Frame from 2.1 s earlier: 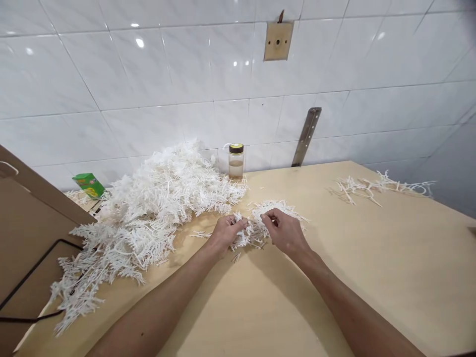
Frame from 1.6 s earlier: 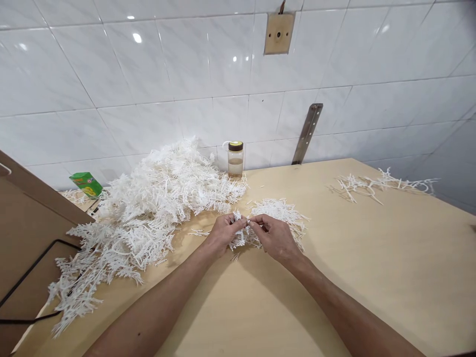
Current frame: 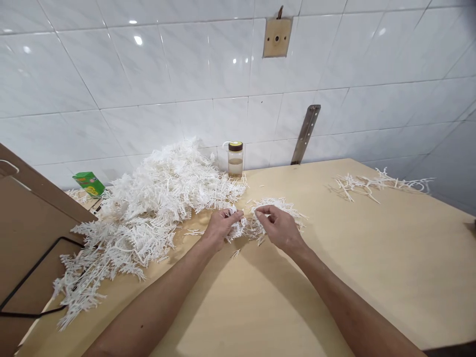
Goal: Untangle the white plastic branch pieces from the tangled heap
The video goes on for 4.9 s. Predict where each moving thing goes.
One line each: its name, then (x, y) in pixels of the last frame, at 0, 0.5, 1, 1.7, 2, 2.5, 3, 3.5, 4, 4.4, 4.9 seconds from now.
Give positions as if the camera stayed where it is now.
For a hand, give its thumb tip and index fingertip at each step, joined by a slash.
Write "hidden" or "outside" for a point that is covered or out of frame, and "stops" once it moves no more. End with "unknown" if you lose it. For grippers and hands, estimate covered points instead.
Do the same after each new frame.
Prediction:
left hand: (246, 211)/(239, 217) (248, 212)/(240, 221) (256, 221)/(244, 222) (250, 228)/(236, 226) (250, 223)/(237, 224) (253, 224)/(241, 227) (252, 221)/(241, 225) (253, 222)/(243, 225) (253, 220)/(244, 223) (254, 220)/(245, 223) (249, 225)/(244, 225)
right hand: (258, 213)/(258, 214) (246, 224)/(246, 228) (249, 220)/(251, 224) (250, 228)/(250, 230) (251, 227)/(250, 229) (248, 225)/(250, 231) (251, 228)/(249, 229) (256, 222)/(254, 225) (255, 219)/(253, 222) (251, 223)/(249, 227) (256, 225)/(254, 228)

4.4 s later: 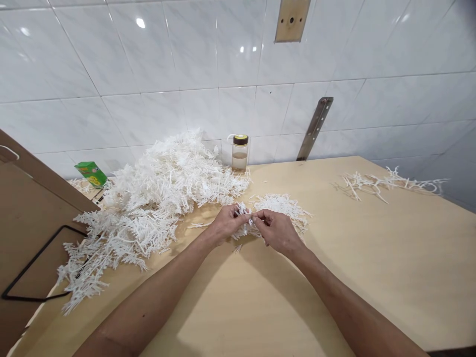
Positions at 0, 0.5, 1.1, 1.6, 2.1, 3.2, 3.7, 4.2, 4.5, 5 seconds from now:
white plastic branch sprig: (245, 222) (244, 222) (241, 219) (242, 220) (243, 220) (241, 220) (241, 221) (238, 217) (237, 215) (248, 225)
left hand: (258, 216)/(248, 219) (252, 220)/(246, 220) (252, 209)/(242, 214) (256, 211)/(244, 218) (251, 214)/(246, 214) (251, 205)/(244, 210) (252, 207)/(244, 212) unknown
right hand: (254, 218)/(252, 223) (259, 221)/(256, 224) (271, 210)/(269, 211) (252, 218)/(251, 220) (254, 220)/(250, 223) (253, 216)/(251, 211) (253, 216)/(254, 221) (245, 228)/(245, 235) (271, 207)/(272, 209) (257, 214)/(255, 213)

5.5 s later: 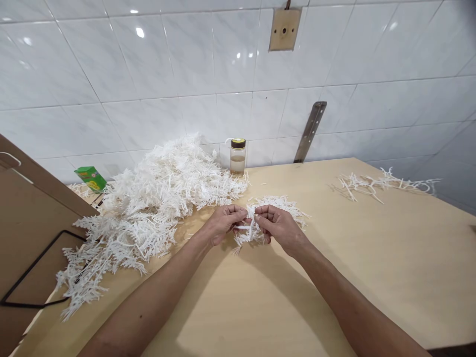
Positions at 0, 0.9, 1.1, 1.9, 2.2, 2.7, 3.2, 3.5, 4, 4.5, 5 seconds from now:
left hand: (251, 212)/(246, 216) (255, 219)/(252, 217) (247, 214)/(247, 214) (246, 218)/(248, 220) (247, 216)/(247, 217) (245, 212)/(241, 214) (247, 212)/(246, 217) (251, 217)/(248, 224) (251, 220)/(248, 226) (249, 230)/(248, 232) (250, 226)/(245, 230)
right hand: (254, 217)/(256, 216) (251, 227)/(251, 222) (251, 225)/(255, 222) (250, 217)/(254, 221) (249, 218)/(253, 220) (249, 217)/(254, 220) (249, 218)/(253, 222) (259, 211)/(258, 211) (255, 220)/(251, 222) (255, 222)/(255, 229) (256, 223)/(250, 225)

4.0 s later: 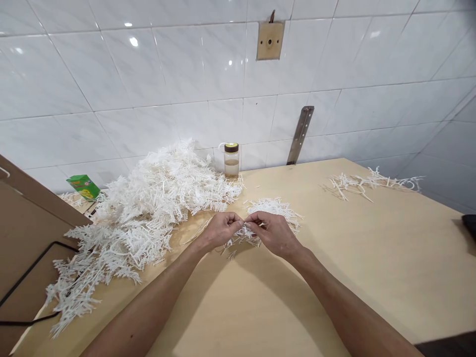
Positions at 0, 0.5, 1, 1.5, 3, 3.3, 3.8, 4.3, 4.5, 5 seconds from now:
left hand: (245, 223)/(242, 229) (243, 233)/(242, 235) (244, 230)/(240, 234) (242, 230)/(238, 235) (244, 223)/(241, 230) (243, 225)/(241, 232) (243, 231)/(243, 234) (246, 231)/(242, 235) stops

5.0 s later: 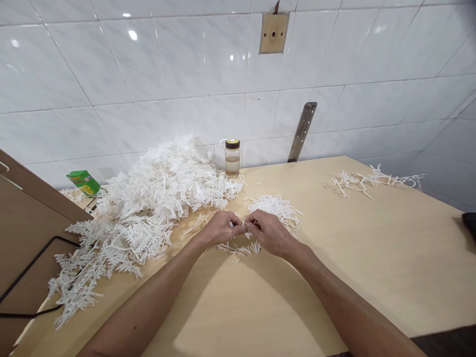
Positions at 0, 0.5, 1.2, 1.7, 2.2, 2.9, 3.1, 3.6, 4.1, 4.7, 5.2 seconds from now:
left hand: (247, 230)/(241, 233) (247, 227)/(242, 232) (245, 229)/(244, 231) (243, 226)/(242, 231) (243, 227)/(241, 232) (240, 230)/(239, 235) (241, 229)/(239, 234) (243, 217)/(241, 222) (244, 219)/(243, 224) (245, 217)/(238, 223) (243, 218)/(238, 224)
right hand: (251, 223)/(249, 229) (268, 208)/(266, 209) (249, 222)/(245, 225) (251, 223)/(243, 225) (250, 222)/(242, 225) (249, 224)/(246, 231) (249, 222)/(247, 227) (266, 206)/(266, 207) (246, 219)/(248, 220) (247, 217)/(255, 222) (256, 216)/(253, 211)

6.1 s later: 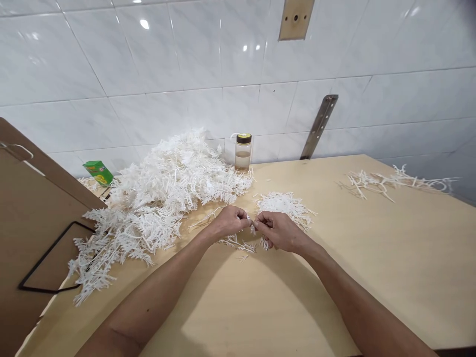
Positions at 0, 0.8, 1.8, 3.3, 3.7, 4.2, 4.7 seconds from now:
white plastic branch sprig: (251, 228) (249, 226) (249, 225) (235, 227) (239, 229) stops
left hand: (251, 223)/(245, 229) (253, 221)/(247, 226) (253, 219)/(250, 223) (249, 208)/(241, 212) (252, 211)/(245, 214) stops
right hand: (256, 224)/(257, 231) (273, 213)/(270, 215) (257, 220)/(256, 223) (280, 207)/(277, 208) (257, 213)/(255, 207) (260, 213)/(259, 216) (257, 213)/(254, 215)

